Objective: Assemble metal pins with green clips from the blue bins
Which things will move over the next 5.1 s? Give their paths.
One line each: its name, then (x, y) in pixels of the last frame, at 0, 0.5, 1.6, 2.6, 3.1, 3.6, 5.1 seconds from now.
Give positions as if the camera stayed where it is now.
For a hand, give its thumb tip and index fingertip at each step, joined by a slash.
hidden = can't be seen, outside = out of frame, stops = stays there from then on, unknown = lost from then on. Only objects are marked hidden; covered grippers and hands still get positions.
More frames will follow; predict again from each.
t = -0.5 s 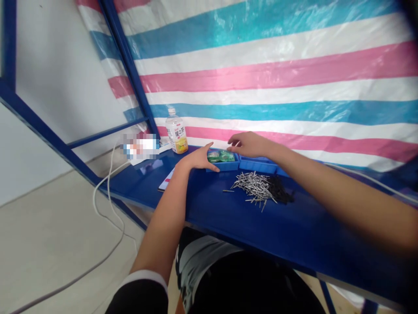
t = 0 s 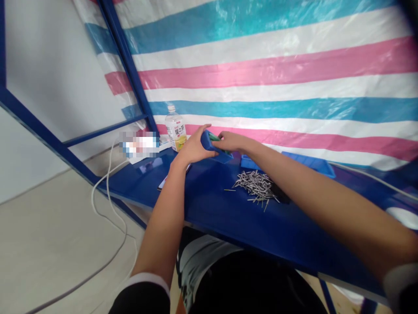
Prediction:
small blue plastic bin: (216, 148) (223, 131) (226, 133) (220, 135) (217, 136) (221, 138) (224, 152)
bunch of green packets: (216, 140) (228, 145) (234, 144) (257, 146) (251, 175) (253, 173) (272, 178)
left hand: (217, 156)/(213, 124) (228, 138)/(220, 115) (231, 136)/(223, 119) unknown
right hand: (209, 149)/(214, 145) (220, 127)/(218, 133) (217, 126)/(211, 134) (249, 149)/(250, 142) (263, 178)/(253, 170) (259, 181)/(252, 166) (274, 161)/(268, 161)

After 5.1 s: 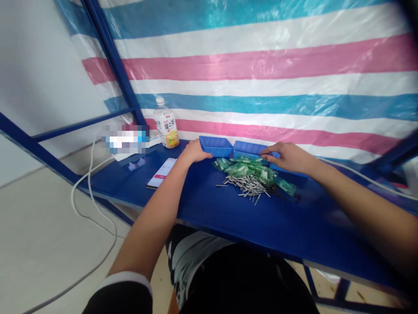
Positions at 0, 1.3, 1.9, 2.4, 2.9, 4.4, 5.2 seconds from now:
thin metal pin: hidden (263, 206) (261, 220) (261, 186) (260, 159) stops
left hand: (213, 157)/(208, 143) (235, 158)/(239, 149) (258, 165)/(266, 163) (250, 159)/(255, 157) (256, 162)/(259, 160) (254, 154)/(253, 138) (256, 160)/(255, 151)
right hand: (265, 157)/(258, 157) (271, 158)/(264, 156) (285, 232)/(264, 221) (264, 198)/(252, 196) (262, 161)/(266, 156) (265, 162)/(263, 157) (264, 164)/(256, 158)

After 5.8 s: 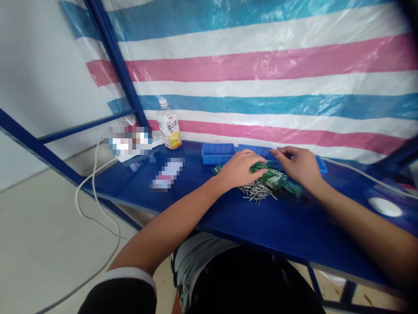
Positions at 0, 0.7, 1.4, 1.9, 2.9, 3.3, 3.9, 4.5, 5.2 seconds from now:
left hand: (266, 170)/(268, 166) (267, 158)/(264, 156) (269, 160)/(265, 150) (274, 165)/(273, 159) (255, 158)/(266, 158) (260, 157)/(257, 146) (224, 149)/(224, 155) (263, 167)/(267, 154) (267, 165)/(268, 158)
right hand: (272, 150)/(275, 157) (271, 164)/(272, 160) (270, 165)/(274, 160) (271, 164)/(276, 158) (277, 161)/(273, 162) (276, 161)/(269, 160) (266, 174)/(260, 172) (275, 162)/(273, 157) (270, 166)/(273, 156)

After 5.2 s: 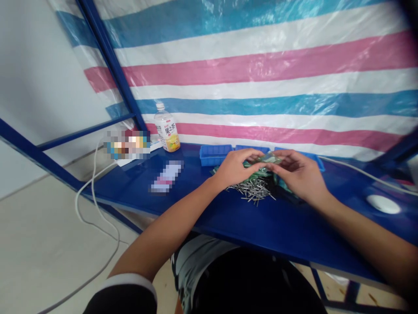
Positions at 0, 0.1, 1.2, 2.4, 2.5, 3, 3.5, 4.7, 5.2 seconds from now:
small green packet: (268, 159) (268, 156) (270, 159) (264, 157) (264, 159) (259, 160) hidden hidden hidden
small green packet: hidden hidden hidden hidden hidden hidden hidden (260, 162) (267, 158)
left hand: (264, 165)/(266, 158) (264, 164)/(265, 156) (263, 163)/(263, 155) (263, 164)/(265, 153) (264, 166)/(263, 155) (254, 159)/(260, 156) (233, 155)/(223, 162) (265, 170)/(261, 161) (261, 165)/(259, 155)
right hand: (268, 166)/(270, 157) (268, 165)/(271, 154) (269, 164)/(273, 155) (268, 165)/(270, 159) (268, 165)/(271, 162) (269, 166)/(267, 159) (260, 177)/(255, 175) (267, 168)/(266, 159) (267, 166)/(271, 160)

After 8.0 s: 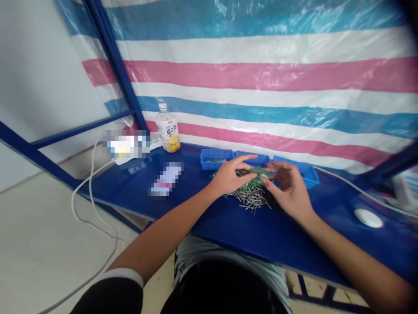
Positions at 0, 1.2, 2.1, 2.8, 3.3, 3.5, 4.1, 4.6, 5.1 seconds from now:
left hand: (256, 177)/(257, 158) (265, 180)/(256, 172) (227, 162)/(229, 159) (259, 177)/(258, 163) (263, 180)/(264, 171) (260, 175)/(263, 167) (261, 177)/(260, 169) (259, 175)/(260, 163) (249, 172)/(257, 175)
right hand: (264, 182)/(272, 168) (266, 188)/(259, 187) (263, 184)/(259, 181) (266, 180)/(269, 171) (267, 179)/(271, 174) (263, 183)/(263, 175) (269, 175)/(275, 173) (267, 179)/(273, 164) (271, 180)/(265, 177)

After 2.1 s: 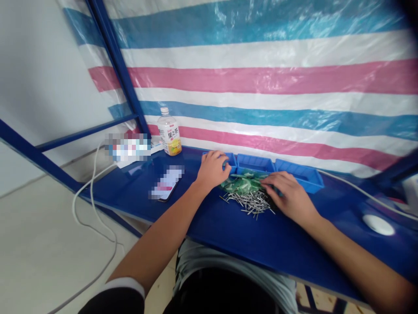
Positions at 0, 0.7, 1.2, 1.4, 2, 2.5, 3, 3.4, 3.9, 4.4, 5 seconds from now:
small green packet: hidden (267, 176) (270, 172) (261, 171) (270, 173) (265, 173) (263, 173) (250, 166) hidden hidden hidden
left hand: (229, 164)/(230, 162) (261, 180)/(260, 166) (265, 184)/(266, 174) (262, 178)/(264, 170) (263, 180)/(262, 172) (260, 178)/(261, 166) (250, 175)/(259, 178) (249, 167)/(246, 159) (222, 162)/(222, 161) (242, 167)/(242, 167) (257, 177)/(259, 173)
right hand: (265, 187)/(260, 184) (268, 184)/(270, 174) (269, 182)/(273, 177) (265, 187)/(265, 178) (271, 178)/(277, 176) (269, 182)/(275, 167) (273, 183)/(267, 180) (270, 185)/(262, 180) (268, 186)/(263, 182) (257, 191)/(250, 180) (271, 184)/(268, 180)

